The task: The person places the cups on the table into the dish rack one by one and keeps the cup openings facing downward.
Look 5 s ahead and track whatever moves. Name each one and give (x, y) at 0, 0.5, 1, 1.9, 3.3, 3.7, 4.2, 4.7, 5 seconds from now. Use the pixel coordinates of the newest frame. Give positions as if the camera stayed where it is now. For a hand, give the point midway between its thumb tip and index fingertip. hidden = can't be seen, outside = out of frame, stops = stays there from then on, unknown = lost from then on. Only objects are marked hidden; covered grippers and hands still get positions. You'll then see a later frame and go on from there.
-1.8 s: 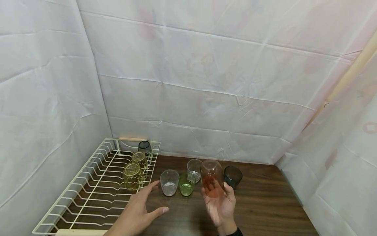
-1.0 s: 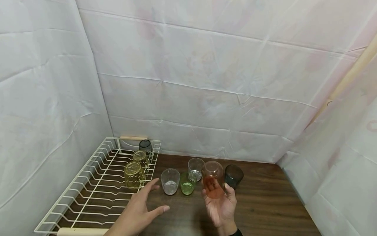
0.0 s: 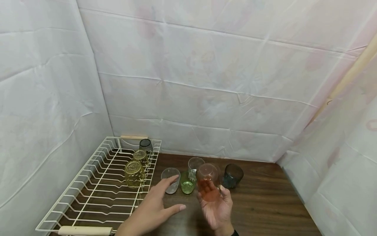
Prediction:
amber glass tumbler: (209, 182) (197, 186) (195, 185) (174, 182) (127, 190) (129, 191) stops
left hand: (182, 192) (197, 181) (195, 181) (173, 179) (124, 186) (127, 188) (128, 185) stops
right hand: (213, 183) (204, 189) (200, 187) (193, 182) (228, 184) stops

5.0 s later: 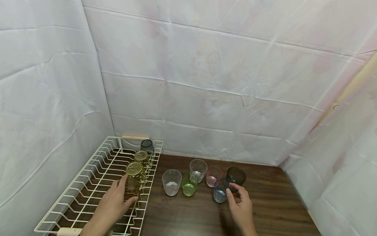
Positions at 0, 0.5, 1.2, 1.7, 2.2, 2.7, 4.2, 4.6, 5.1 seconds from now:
light blue glass tumbler: (220, 191) (220, 191) (221, 190) (220, 191) (218, 191) (215, 185) (214, 190) (209, 194) (209, 195)
left hand: (130, 187) (130, 187) (128, 189) (125, 190) (127, 189) (135, 189) (175, 193) (208, 192) (214, 193)
right hand: (229, 189) (228, 189) (219, 186) (219, 188) (221, 188) (221, 184) (217, 188) (213, 194) (212, 196)

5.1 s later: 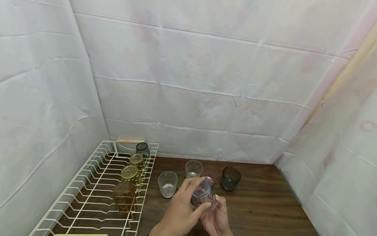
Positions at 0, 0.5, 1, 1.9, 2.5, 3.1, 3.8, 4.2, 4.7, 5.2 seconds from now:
light blue glass tumbler: (203, 195) (202, 195) (195, 195) (122, 200) (113, 208) (115, 218) (118, 218) (118, 218) (117, 219) (115, 220)
left hand: (209, 192) (207, 192) (198, 192) (125, 197) (113, 206) (114, 213) (116, 215) (116, 214) (116, 209) (112, 202)
right hand: (207, 195) (206, 193) (203, 192) (232, 175) (234, 176) (237, 178) (236, 179) (236, 179) (233, 175) (227, 172)

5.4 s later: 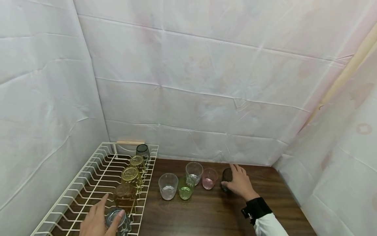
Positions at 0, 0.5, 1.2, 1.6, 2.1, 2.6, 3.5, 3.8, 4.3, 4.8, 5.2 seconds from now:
dark smoky glass tumbler: (228, 180) (228, 180) (236, 175) (238, 175) (220, 185) (220, 187) (213, 192) (208, 195) (205, 199) (202, 199) hidden
left hand: (111, 204) (111, 205) (113, 206) (123, 203) (141, 203) (147, 204) (192, 196) (206, 192) (210, 195) (206, 195) unknown
right hand: (226, 174) (226, 177) (238, 172) (243, 174) (226, 185) (224, 185) (215, 190) (211, 195) unknown

